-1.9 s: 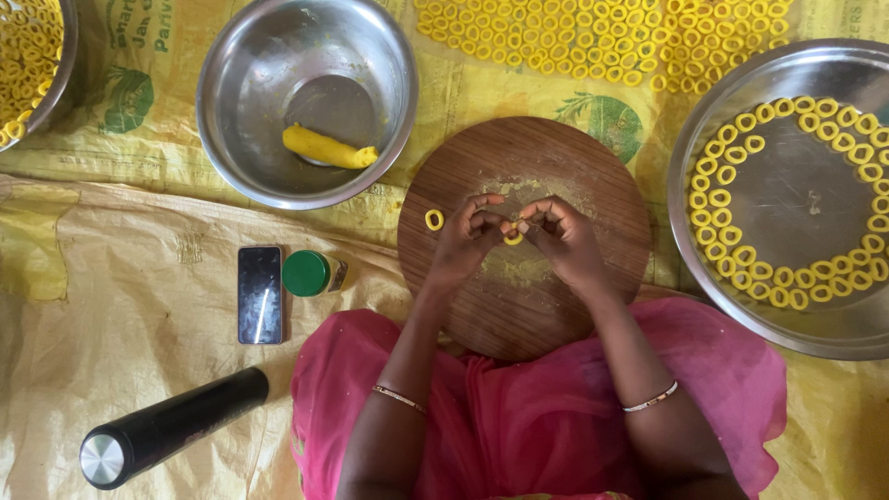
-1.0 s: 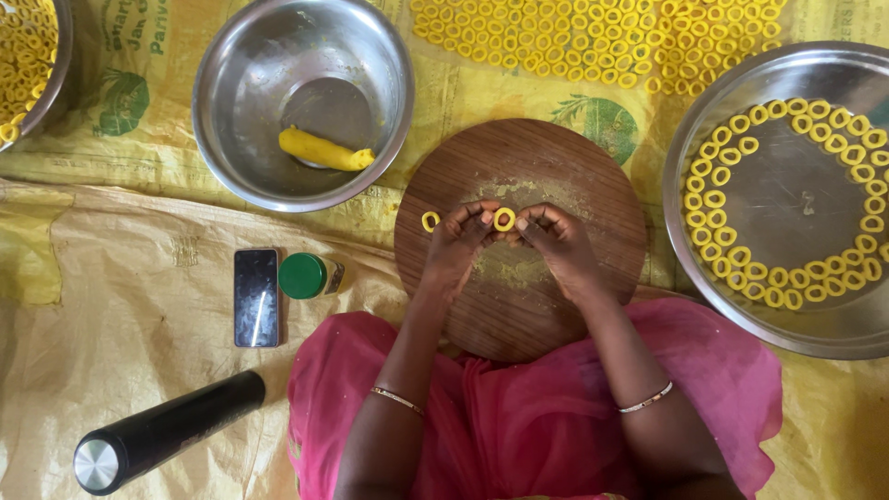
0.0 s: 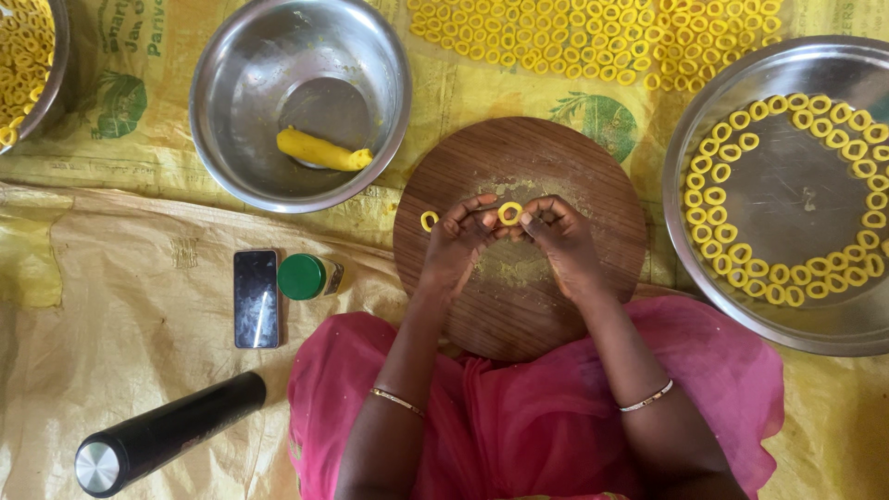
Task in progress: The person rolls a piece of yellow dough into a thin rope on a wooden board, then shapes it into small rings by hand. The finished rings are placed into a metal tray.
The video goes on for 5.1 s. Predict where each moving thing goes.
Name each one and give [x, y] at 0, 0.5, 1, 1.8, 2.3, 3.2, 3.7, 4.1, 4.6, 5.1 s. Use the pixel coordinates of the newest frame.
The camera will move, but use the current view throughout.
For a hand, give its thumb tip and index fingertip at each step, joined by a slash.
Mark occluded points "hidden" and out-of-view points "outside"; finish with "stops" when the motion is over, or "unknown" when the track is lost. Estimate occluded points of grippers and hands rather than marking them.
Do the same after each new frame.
yellow dough ring: [510, 214] [508, 214] [515, 215] [770, 130] stops
yellow dough ring: hidden hidden hidden [424, 247] [424, 247] [448, 242] [502, 230] [504, 231] [494, 232] [608, 159]
left hand: [492, 218]/[492, 199] [491, 220]/[489, 196] [490, 230]/[482, 200] [495, 295]/[515, 254] [499, 295]/[521, 255] [436, 234]/[444, 225] [488, 232]/[487, 217] [488, 230]/[490, 216] [482, 231]/[480, 222] [477, 233]/[468, 206]
right hand: [523, 218]/[523, 214] [521, 219]/[520, 216] [510, 220]/[510, 209] [754, 126]/[758, 127] [766, 128]/[772, 122] [529, 222]/[522, 210] [509, 229]/[499, 217] [511, 232]/[502, 221] [501, 232]/[496, 218] [607, 158]/[607, 155]

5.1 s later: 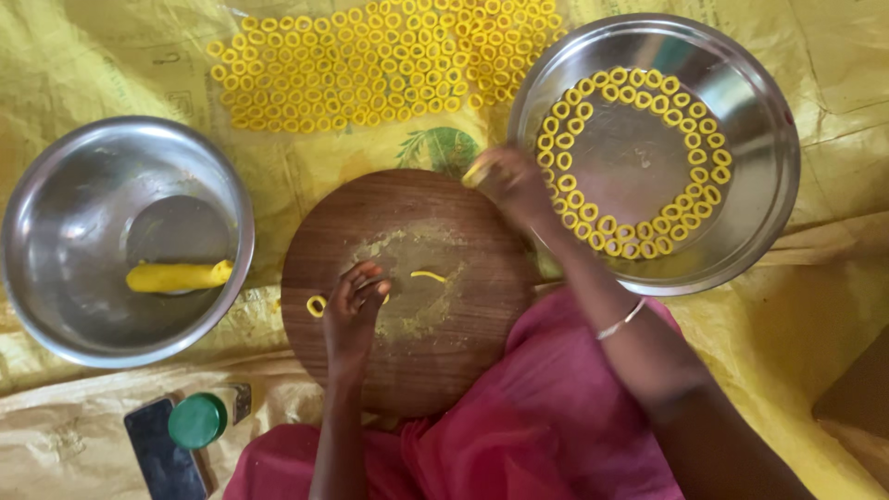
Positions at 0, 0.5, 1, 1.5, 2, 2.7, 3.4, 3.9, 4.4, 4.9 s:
yellow dough ring: [475, 175] [602, 110] [601, 109] [600, 109] hidden hidden hidden [599, 99] stops
yellow dough ring: [317, 306] [317, 306] [317, 306] [317, 306] [317, 306] [328, 294] [338, 285] [402, 273] [589, 148] [588, 159]
left hand: [386, 285]/[370, 261] [378, 294]/[368, 276] [370, 293]/[363, 280] [370, 294]/[365, 281] [371, 294]/[365, 282] [352, 290]/[353, 283] [349, 282]/[339, 277] [399, 284]/[391, 267] [378, 283]/[373, 271] [373, 281]/[369, 269]
right hand: [479, 171]/[478, 168] [606, 104]/[615, 96] [624, 104]/[624, 94] [608, 119]/[605, 113] [602, 116]/[602, 105] [604, 102]/[602, 94] [423, 265]/[413, 252] [410, 267]/[403, 253] [594, 148]/[597, 139] [600, 158]/[602, 149]

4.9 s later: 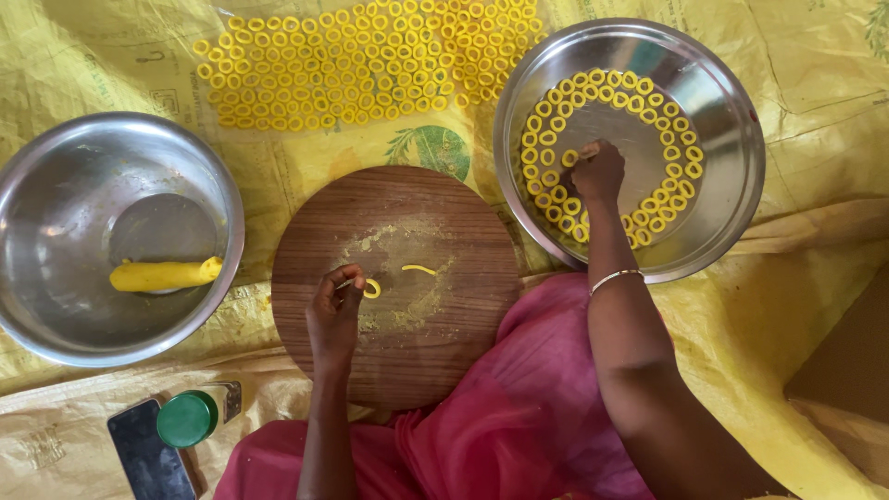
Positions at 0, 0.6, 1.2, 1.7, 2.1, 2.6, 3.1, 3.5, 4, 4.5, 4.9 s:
right hand: [580, 158]/[582, 150] [570, 155]/[564, 141] [561, 158]/[554, 134] [577, 142]/[574, 114] [576, 138]/[574, 118] [574, 137]/[569, 123] [575, 134]/[570, 113] [583, 132]/[582, 102] [590, 123]/[592, 98] [591, 126]/[594, 103] [576, 162]/[570, 147]

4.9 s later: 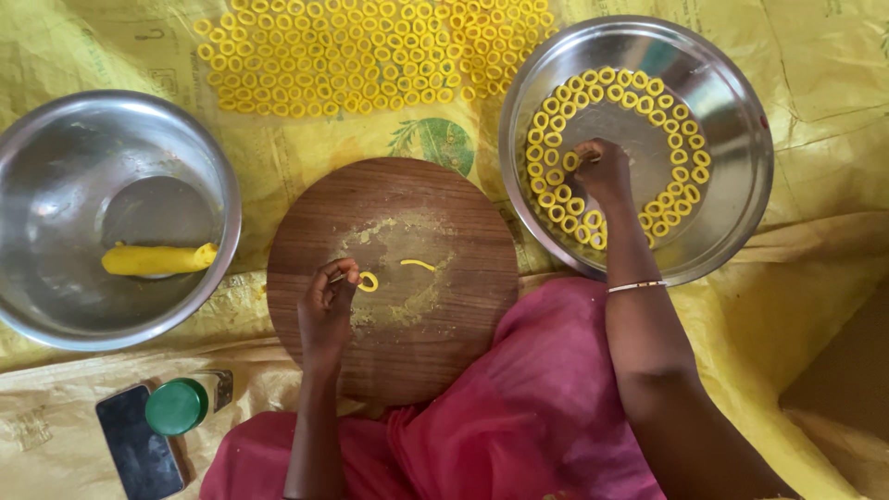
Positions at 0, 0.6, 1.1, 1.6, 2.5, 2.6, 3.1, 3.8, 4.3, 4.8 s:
yellow dough ring: [367, 282] [367, 282] [394, 269] [505, 156] [579, 178] stops
thick yellow dough log: [158, 260] [158, 260] [158, 260] [158, 260] [158, 260] [158, 260] [177, 250] [78, 227] [362, 292] [395, 289]
left hand: [355, 273]/[352, 262] [361, 273]/[358, 261] [414, 248]/[401, 240] [379, 258]/[376, 248] [370, 250]/[372, 243] [375, 249]/[375, 241] [211, 241]/[213, 211] [81, 206]/[30, 181] [373, 250]/[351, 223] [398, 243]/[392, 236]
right hand: [581, 161]/[575, 146] [501, 194]/[487, 179] [424, 256]/[414, 239] [522, 155]/[518, 146] [600, 151]/[608, 139] [601, 152]/[595, 138] [455, 237]/[447, 227] [449, 229]/[441, 221] [409, 236]/[389, 209] [405, 219]/[401, 218]

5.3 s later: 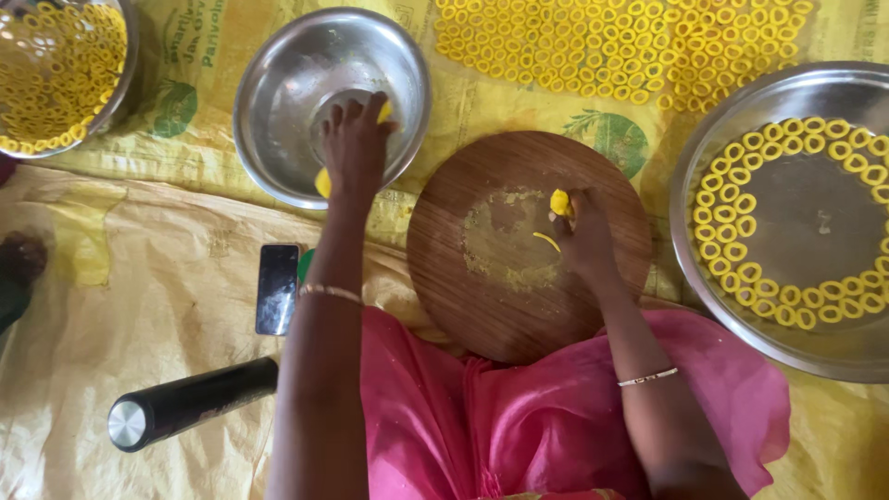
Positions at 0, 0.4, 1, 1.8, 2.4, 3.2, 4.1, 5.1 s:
thick yellow dough log: [353, 147] [417, 205] [362, 148] [370, 95] stops
small yellow dough piece: [561, 203] [553, 208] [544, 233] [551, 234] [556, 235] [575, 224] [541, 249] [542, 233]
left hand: [396, 126]/[386, 99] [420, 161]/[420, 137] [355, 138]/[370, 117] [494, 246]/[498, 230] [498, 244]/[503, 228] [463, 264]/[452, 227] [470, 255]/[457, 226] [470, 257]/[457, 228]
right hand: [551, 216]/[561, 195] [552, 210]/[547, 192] [553, 239]/[543, 217] [523, 172]/[544, 129] [531, 245]/[546, 204] [572, 237]/[575, 217] [532, 268]/[541, 226] [552, 252]/[547, 235]

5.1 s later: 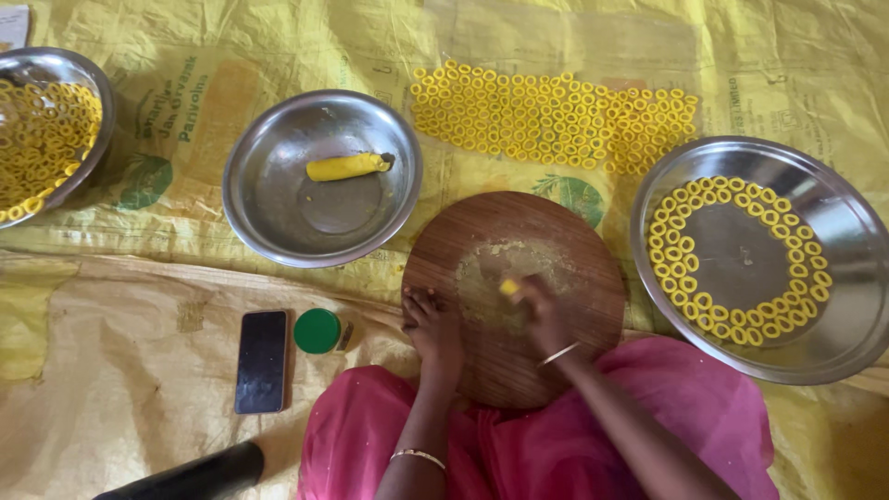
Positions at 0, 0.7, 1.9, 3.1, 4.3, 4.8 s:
right hand: [523, 305]/[516, 290] [525, 251]/[559, 218] [490, 271]/[502, 234] [500, 309]/[520, 269] [468, 268]/[482, 228] [517, 287]/[513, 272]

